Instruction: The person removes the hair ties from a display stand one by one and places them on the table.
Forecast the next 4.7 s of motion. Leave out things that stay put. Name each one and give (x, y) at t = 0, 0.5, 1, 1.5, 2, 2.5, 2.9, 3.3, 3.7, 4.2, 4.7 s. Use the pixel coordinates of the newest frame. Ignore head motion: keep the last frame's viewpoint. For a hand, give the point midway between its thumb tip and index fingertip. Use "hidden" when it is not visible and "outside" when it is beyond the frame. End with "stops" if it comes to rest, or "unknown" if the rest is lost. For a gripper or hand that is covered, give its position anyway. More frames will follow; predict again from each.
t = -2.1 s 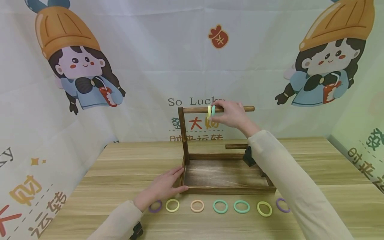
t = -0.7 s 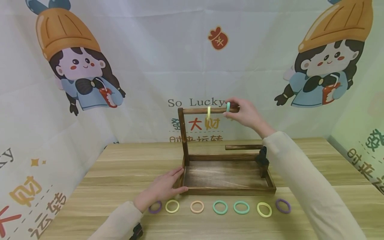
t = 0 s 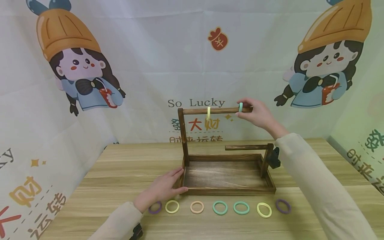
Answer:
mint green hair tie: (241, 108) (247, 108) (254, 109) (260, 110) (269, 115) (277, 122) (281, 128) (285, 138) (290, 148) (296, 162) (296, 175)
right hand: (228, 110) (235, 110) (240, 110) (247, 110) (256, 113) (264, 119) (268, 126) (271, 135) (277, 144) (282, 157) (282, 169)

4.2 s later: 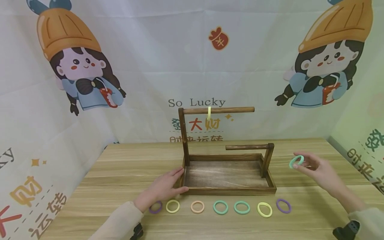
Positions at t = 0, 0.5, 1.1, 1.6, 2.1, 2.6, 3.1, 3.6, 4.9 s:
mint green hair tie: (296, 161) (296, 175) (295, 191) (292, 195) (295, 197) (298, 200) stops
right hand: (282, 157) (283, 169) (282, 184) (285, 187) unknown

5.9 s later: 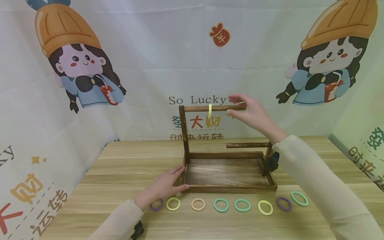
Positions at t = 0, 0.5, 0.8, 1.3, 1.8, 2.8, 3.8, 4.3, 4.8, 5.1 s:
yellow hair tie: (210, 111) (210, 111) (210, 111) (210, 110) (210, 111) (215, 110) (231, 108) (242, 107) (248, 107) (253, 107)
right hand: (221, 106) (211, 102) (206, 103) (203, 108) (202, 111) (206, 111) (220, 110) (230, 110) (236, 109) (240, 109)

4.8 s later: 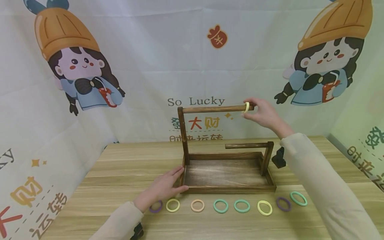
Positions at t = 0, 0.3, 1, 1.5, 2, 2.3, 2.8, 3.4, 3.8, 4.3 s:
yellow hair tie: (247, 107) (251, 107) (260, 108) (271, 113) (283, 120) (288, 127) (292, 140) (301, 158) (307, 172) (312, 185)
right hand: (235, 110) (239, 110) (248, 110) (257, 113) (269, 119) (273, 126) (277, 138) (286, 154) (292, 168) (296, 180)

